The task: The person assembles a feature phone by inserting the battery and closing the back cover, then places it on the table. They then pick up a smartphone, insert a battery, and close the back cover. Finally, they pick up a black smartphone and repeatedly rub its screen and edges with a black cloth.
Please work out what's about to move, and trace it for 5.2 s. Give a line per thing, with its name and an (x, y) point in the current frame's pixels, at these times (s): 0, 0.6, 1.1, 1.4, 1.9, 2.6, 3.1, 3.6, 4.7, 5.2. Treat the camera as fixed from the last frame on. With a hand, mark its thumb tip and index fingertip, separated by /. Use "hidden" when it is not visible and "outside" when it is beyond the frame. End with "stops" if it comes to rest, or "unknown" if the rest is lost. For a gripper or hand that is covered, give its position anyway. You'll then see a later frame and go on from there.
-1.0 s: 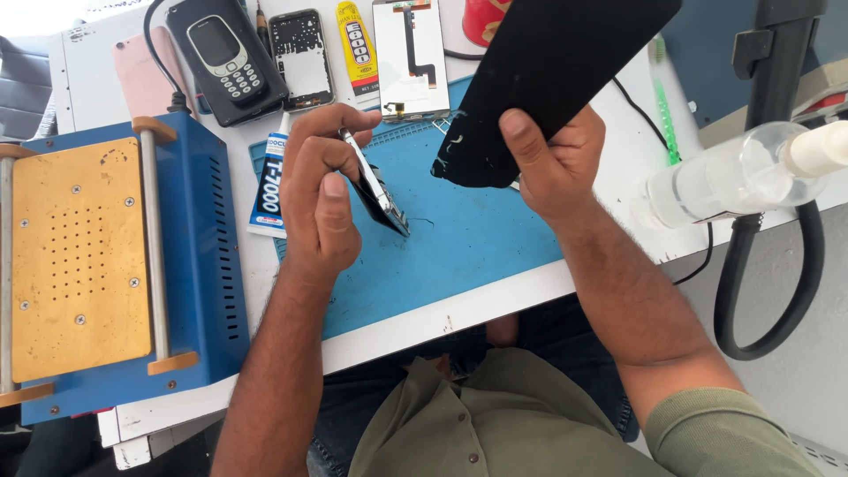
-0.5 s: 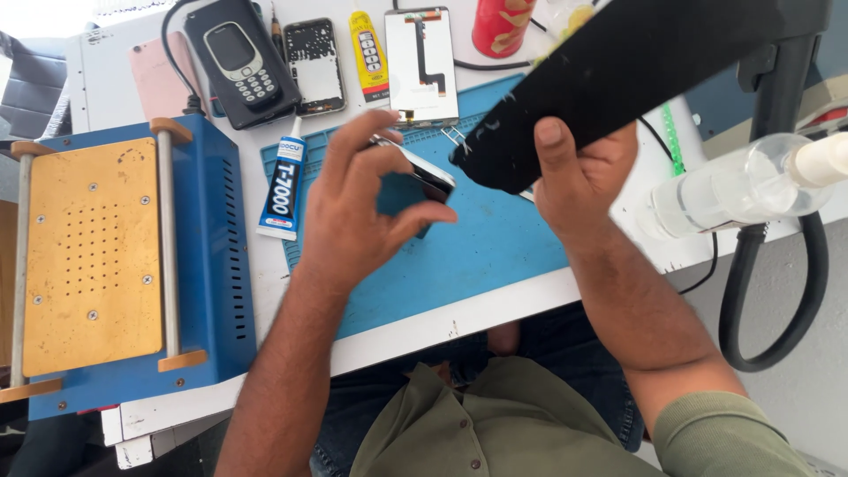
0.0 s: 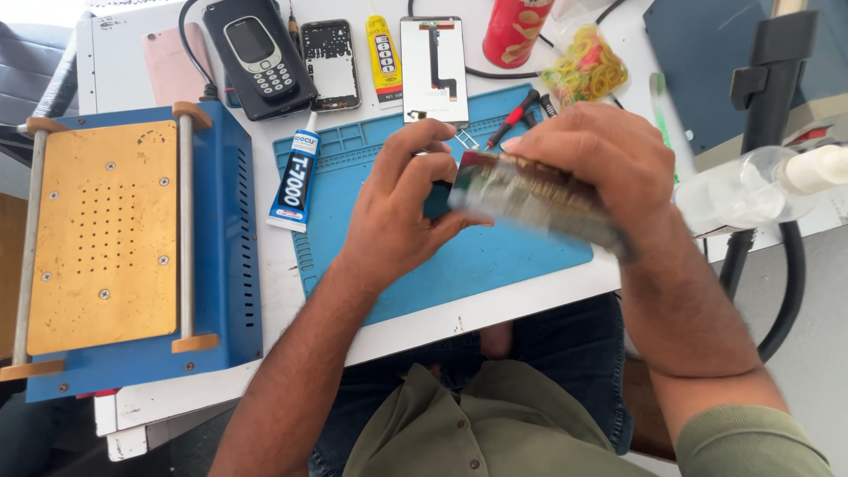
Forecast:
black smartphone: (437, 199) hidden hidden hidden (479, 193) (478, 190) (491, 203) (489, 203) (481, 204) (472, 172)
flexible black card with printed back: (537, 201) (522, 197) (489, 198) (501, 225) (589, 144) (505, 123) (528, 133) (521, 129) (515, 165) (507, 140)
left hand: (482, 216)/(451, 175) (487, 210)/(465, 164) (491, 209)/(468, 168) (494, 215)/(474, 176) (500, 226)/(474, 183) (497, 221)/(474, 178) (480, 201)/(502, 180) (477, 196)/(508, 183) (471, 188)/(482, 151) (502, 224)/(456, 128)
right hand: (510, 166)/(516, 139) (542, 204)/(529, 155) (548, 185)/(531, 166) (557, 190)/(541, 184) (535, 180)/(542, 174) (552, 192)/(564, 132) (587, 183)/(575, 98) (587, 190)/(571, 99) (565, 219)/(509, 119) (549, 223)/(529, 100)

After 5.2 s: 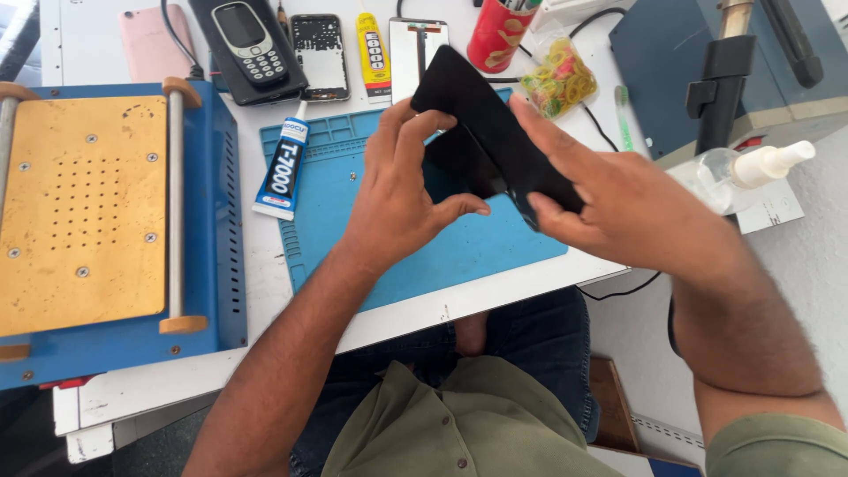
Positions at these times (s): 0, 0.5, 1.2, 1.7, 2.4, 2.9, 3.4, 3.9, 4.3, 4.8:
black smartphone: (461, 164) (462, 156) (433, 159) (444, 160) (443, 157) (431, 155) (426, 159) (429, 170) (431, 175) (438, 170)
flexible black card with printed back: (497, 133) (522, 153) (489, 133) (487, 116) (478, 112) (466, 118) (466, 101) (460, 107) (456, 111) (468, 99)
left hand: (487, 215)/(448, 120) (484, 214)/(454, 108) (461, 213)/(429, 116) (469, 218)/(436, 115) (470, 215)/(433, 119) (463, 205)/(418, 112) (460, 205)/(411, 118) (439, 162)/(405, 117) (433, 159)/(403, 129) (431, 150)/(419, 123)
right hand: (533, 212)/(518, 95) (528, 197)/(511, 79) (514, 194)/(495, 71) (511, 168)/(493, 56) (500, 179)/(495, 63) (493, 187)/(491, 74) (476, 205)/(499, 89) (490, 176)/(484, 172) (496, 169)/(486, 160) (505, 164)/(493, 157)

